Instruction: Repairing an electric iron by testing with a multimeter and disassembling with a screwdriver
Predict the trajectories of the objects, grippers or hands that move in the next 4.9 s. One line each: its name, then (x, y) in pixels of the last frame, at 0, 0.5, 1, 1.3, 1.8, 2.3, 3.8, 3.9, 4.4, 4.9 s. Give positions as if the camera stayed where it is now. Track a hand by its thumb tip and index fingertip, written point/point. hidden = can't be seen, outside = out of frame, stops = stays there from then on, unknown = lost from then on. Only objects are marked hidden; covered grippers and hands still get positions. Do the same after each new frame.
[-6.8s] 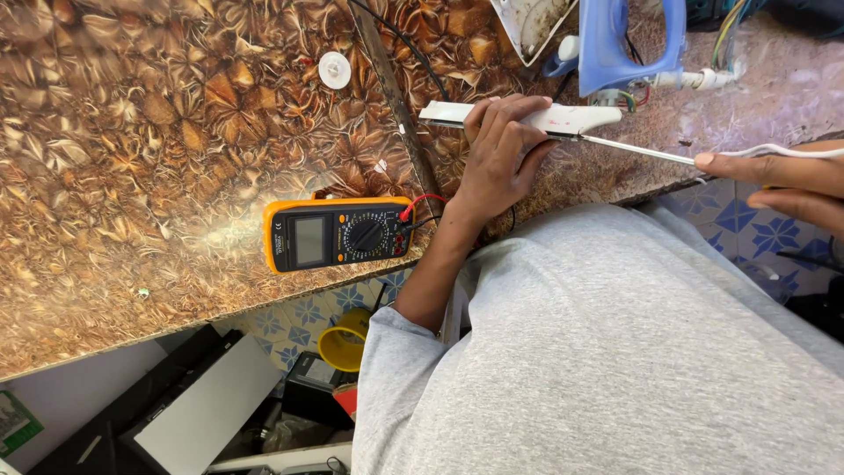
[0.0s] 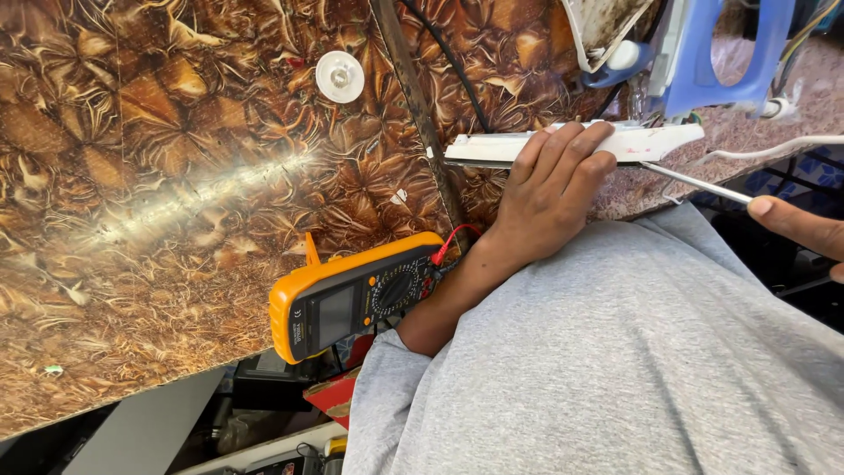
screwdriver with black and yellow handle: hidden hidden (748, 202) (743, 214) (818, 243) outside outside outside outside hidden
white iron base with soleplate: (575, 144) (580, 139) (591, 137) (603, 152) (663, 183) (652, 182) (596, 178) (596, 175) (575, 156) (563, 162)
left hand: (607, 169)/(611, 161) (607, 162)/(611, 160) (609, 156)/(611, 156) (612, 166)/(614, 170) (654, 194)/(644, 187) (626, 189)/(630, 191) (571, 199)/(592, 191) (574, 198)/(589, 187) (555, 184)/(579, 172) (534, 243)/(558, 226)

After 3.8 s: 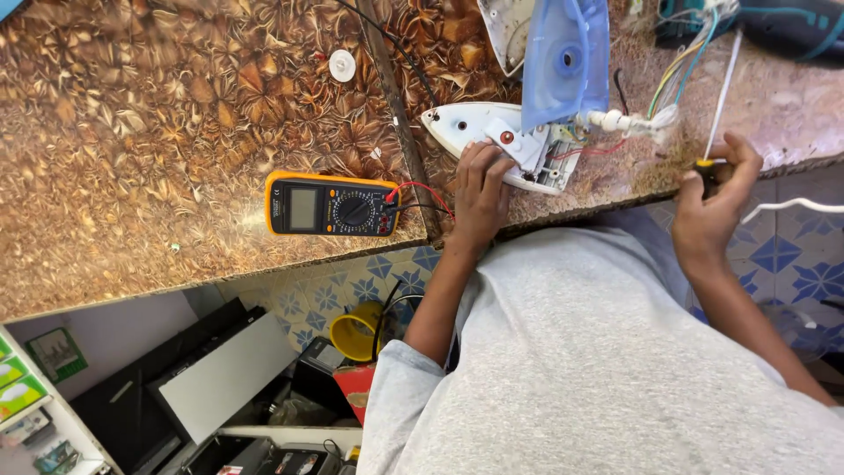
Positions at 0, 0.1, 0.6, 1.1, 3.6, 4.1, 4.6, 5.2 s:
screwdriver with black and yellow handle: (708, 152) (711, 153) (717, 167) hidden hidden hidden (659, 146) (659, 146)
blue iron housing with handle: (567, 59) (567, 59) (567, 59) (567, 59) (567, 59) (568, 80) (569, 96) (579, 90)
left hand: (503, 172)/(511, 162) (506, 171)/(511, 160) (505, 167)/(511, 151) (477, 210)/(486, 189) (459, 127)/(466, 117) (456, 126)/(463, 116) (445, 128)/(450, 116) (446, 126)/(446, 111)
right hand: (697, 176)/(728, 139) (700, 185)/(722, 138) (692, 167)/(719, 145) (713, 185)/(694, 189) (704, 161)/(716, 141) unknown

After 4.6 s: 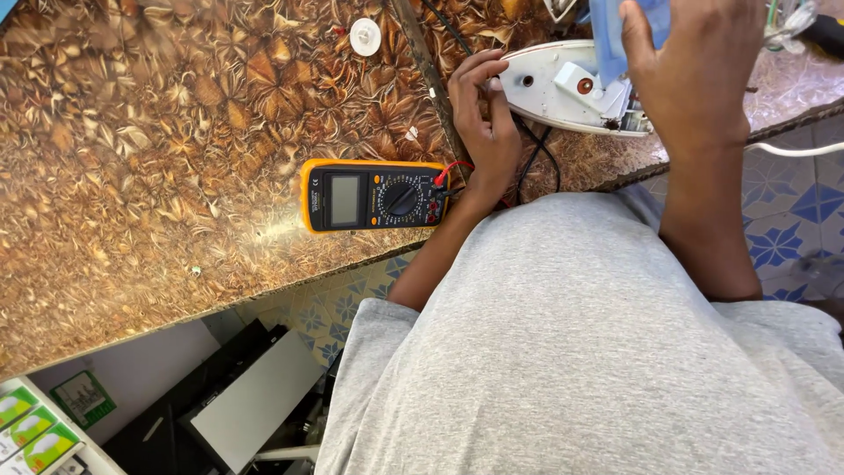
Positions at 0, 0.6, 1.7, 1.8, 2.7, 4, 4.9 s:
blue iron housing with handle: (630, 33) (647, 21) (720, 34) (727, 32) (748, 32) (731, 48) (729, 56)
small dark cylindrical sleeve: hidden hidden hidden hidden hidden (617, 95) (584, 84)
left hand: (497, 85)/(506, 66) (497, 82)/(498, 62) (499, 79)/(501, 60) (520, 82)/(522, 55) (558, 18)/(566, 15) (620, 109)/(622, 84) (574, 94)/(578, 76)
right hand: (625, 5)/outside (662, 16)/outside (744, 52)/outside (754, 54)/outside (787, 3)/outside (796, 23)/(793, 15) (794, 21)/outside

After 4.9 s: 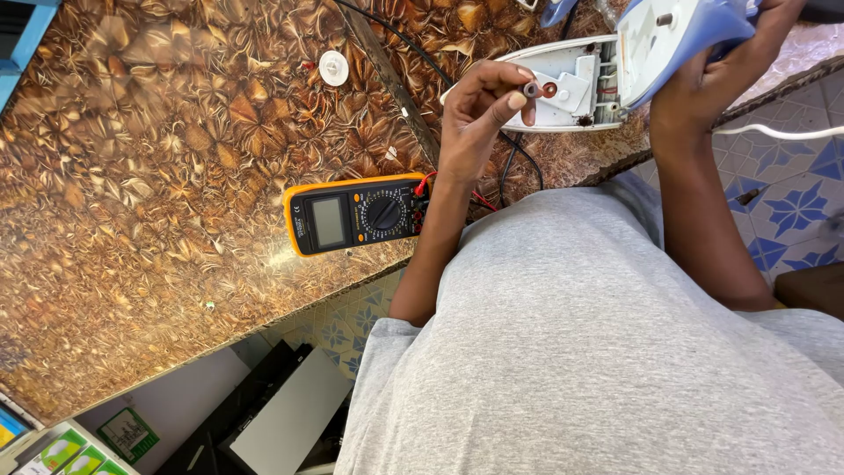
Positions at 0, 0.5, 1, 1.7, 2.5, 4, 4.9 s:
white iron base with soleplate: (546, 87) (546, 87) (546, 87) (546, 87) (546, 87) (526, 128) (533, 127)
blue iron housing with handle: (679, 40) (678, 40) (677, 41) (678, 42) (592, 52) (528, 90) (544, 86)
small dark cylindrical sleeve: (531, 90) (537, 85) (550, 89) (546, 87) (543, 86) hidden hidden
left hand: (523, 101)/(524, 84) (529, 95)/(533, 74) (548, 97)/(553, 74) (549, 96)/(562, 76) (471, 88)/(465, 51) (429, 104)/(425, 82) (450, 98)/(449, 79)

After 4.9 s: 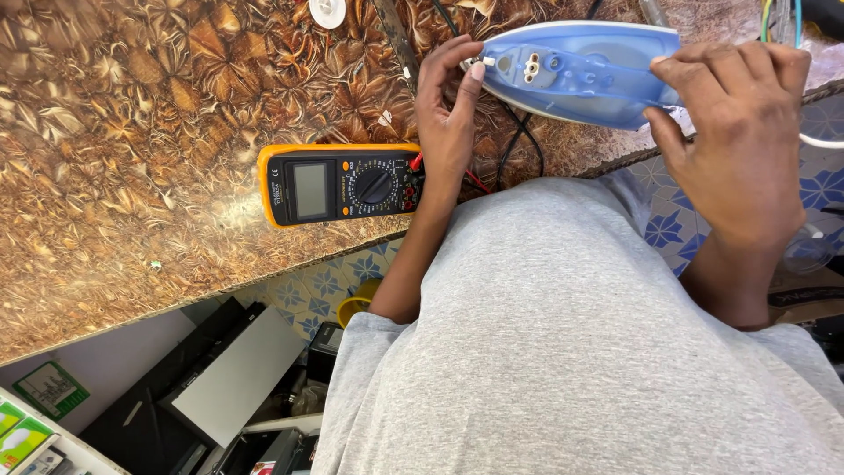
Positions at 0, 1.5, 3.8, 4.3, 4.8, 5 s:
white iron base with soleplate: (561, 116) (530, 109) (463, 151) (459, 149) (451, 149) (449, 143)
blue iron housing with handle: (583, 73) (553, 67) (502, 138) (498, 138) (494, 143) (491, 145)
left hand: (477, 70)/(477, 48) (508, 70)/(470, 28) (506, 125)/(445, 63) (494, 122)/(447, 63) (495, 125)/(445, 72) (496, 127)/(442, 75)
right hand: (641, 109)/(657, 64) (600, 107)/(633, 67) unknown

